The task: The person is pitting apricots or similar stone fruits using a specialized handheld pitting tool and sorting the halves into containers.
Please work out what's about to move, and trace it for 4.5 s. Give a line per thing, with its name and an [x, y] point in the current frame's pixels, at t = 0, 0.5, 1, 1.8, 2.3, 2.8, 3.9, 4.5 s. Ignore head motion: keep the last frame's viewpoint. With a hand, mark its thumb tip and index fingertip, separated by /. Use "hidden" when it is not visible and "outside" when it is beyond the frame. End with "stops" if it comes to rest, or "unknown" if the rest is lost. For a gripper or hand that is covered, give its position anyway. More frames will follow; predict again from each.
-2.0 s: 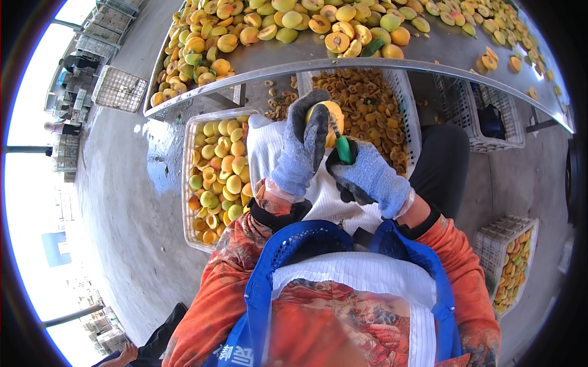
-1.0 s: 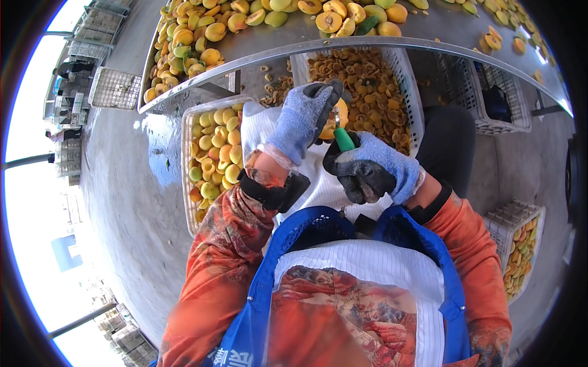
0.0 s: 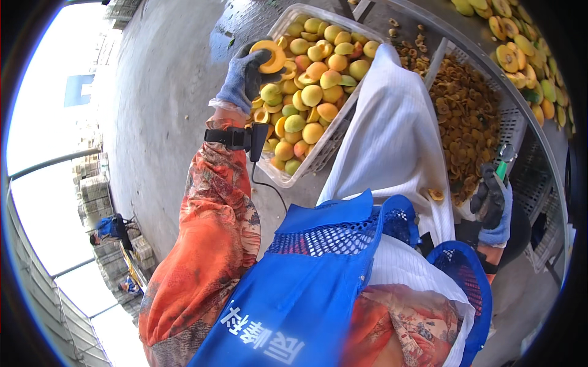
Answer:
green-handled pitting tool: [502, 169] [477, 150] [474, 136] [462, 133] [471, 151] [477, 154] [482, 160] [506, 152]
yellow peach half: [267, 57] [239, 117] hidden hidden hidden hidden hidden hidden
yellow peach half: hidden hidden hidden hidden hidden outside outside [484, 144]
left hand: [268, 56]/[273, 47] [248, 123]/[243, 120] [262, 125]/[255, 121] [262, 74]/[250, 75] [288, 2]/outside unknown
right hand: [488, 170]/[484, 167] [465, 154]/[464, 156] [461, 141]/[464, 145] [454, 139]/[453, 143] [460, 157]/[456, 155] [470, 156]/[464, 153] [474, 161]/[470, 160] [498, 149]/[492, 142]

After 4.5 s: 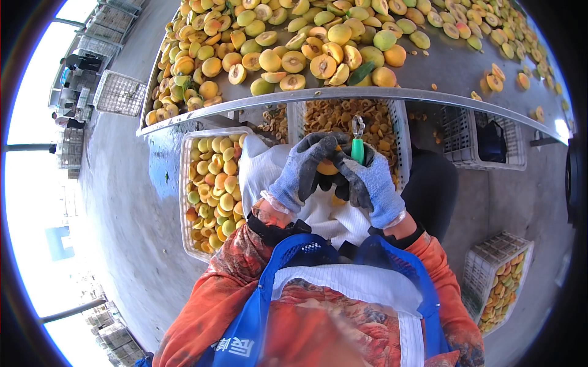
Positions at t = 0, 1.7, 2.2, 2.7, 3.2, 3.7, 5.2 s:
green-handled pitting tool: [357, 149] [328, 189] [333, 185] [338, 187] [384, 152] [361, 165] [364, 175]
yellow peach half: [328, 163] [323, 165] [327, 164] [334, 166] [192, 168] hidden hidden
left hand: [331, 139]/[340, 137] [316, 143]/[322, 136] [338, 138]/[337, 152] [342, 127]/[355, 154] [186, 165]/[190, 155] [229, 257]/[219, 247] [328, 76]/[317, 59]
right hand: [342, 157]/[341, 152] [317, 205]/[319, 194] [322, 206]/[317, 206] [332, 210]/[327, 211] [371, 163]/[371, 162] [349, 177]/[356, 173] [352, 186]/[355, 182]

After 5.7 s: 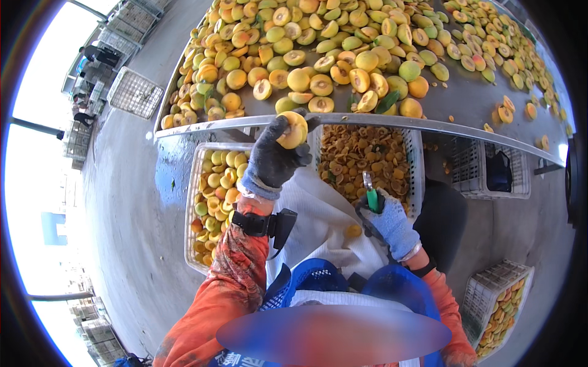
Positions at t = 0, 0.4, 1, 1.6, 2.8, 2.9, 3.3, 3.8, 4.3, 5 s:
green-handled pitting tool: [372, 197] [327, 196] [314, 217] [317, 221] [385, 180] [380, 183] [374, 182] [387, 188] [372, 202] [334, 173]
yellow peach half: [291, 129] [299, 184] [295, 200] [314, 197] [187, 225] [194, 254] hidden hidden hidden hidden
yellow peach half: [299, 80] [299, 80] [299, 80] [299, 80] [299, 80] [299, 80] [299, 80] [299, 80] [285, 73] [312, 187]
left hand: [280, 119]/[297, 116] [293, 163]/[308, 160] [291, 175]/[300, 169] [321, 169]/[320, 172] [192, 218]/[193, 210] [199, 252]/[194, 246] [227, 268]/[219, 261] [223, 188]/[219, 185] [295, 77]/[284, 71] [309, 166]/[319, 159]
right hand: [358, 209]/[364, 205] [321, 212]/[333, 196] [300, 236]/[305, 226] [310, 243]/[306, 238] [374, 190]/[375, 187] [367, 193]/[369, 192] [363, 193]/[367, 191] [373, 201]/[379, 193] [362, 214]/[370, 203] [320, 187]/[322, 181]

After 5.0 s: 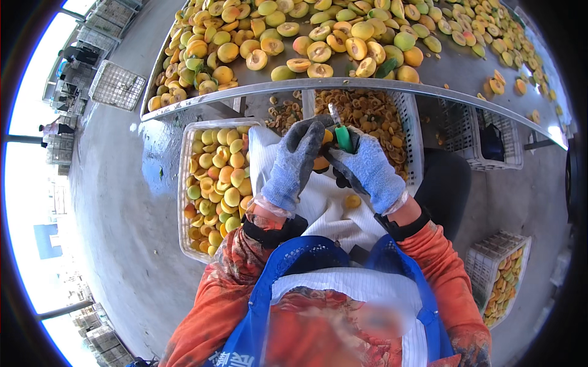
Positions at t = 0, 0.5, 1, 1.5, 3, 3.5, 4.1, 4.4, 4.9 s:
green-handled pitting tool: [342, 136] [348, 176] [336, 177] [335, 187] [370, 171] [377, 158] [380, 160] [365, 159] [370, 174]
yellow peach half: [322, 149] [320, 148] [319, 158] [321, 168] [337, 140] hidden hidden hidden hidden
peach pit: hidden hidden [321, 160] [322, 169] [359, 140] hidden hidden hidden hidden
left hand: [318, 128]/[325, 122] [314, 126]/[323, 122] [307, 137]/[323, 132] [314, 142]/[324, 145] [323, 108]/[348, 122] [214, 231]/[211, 221] [206, 236]/[199, 231] [196, 236]/[193, 236] [316, 59]/[299, 41]
right hand: [329, 150]/[329, 145] [340, 183]/[349, 172] [330, 189]/[340, 172] [326, 202]/[334, 197] [372, 182]/[353, 173] [367, 167]/[372, 167] [371, 171]/[374, 171] [357, 170]/[358, 164] [364, 182]/[369, 177]

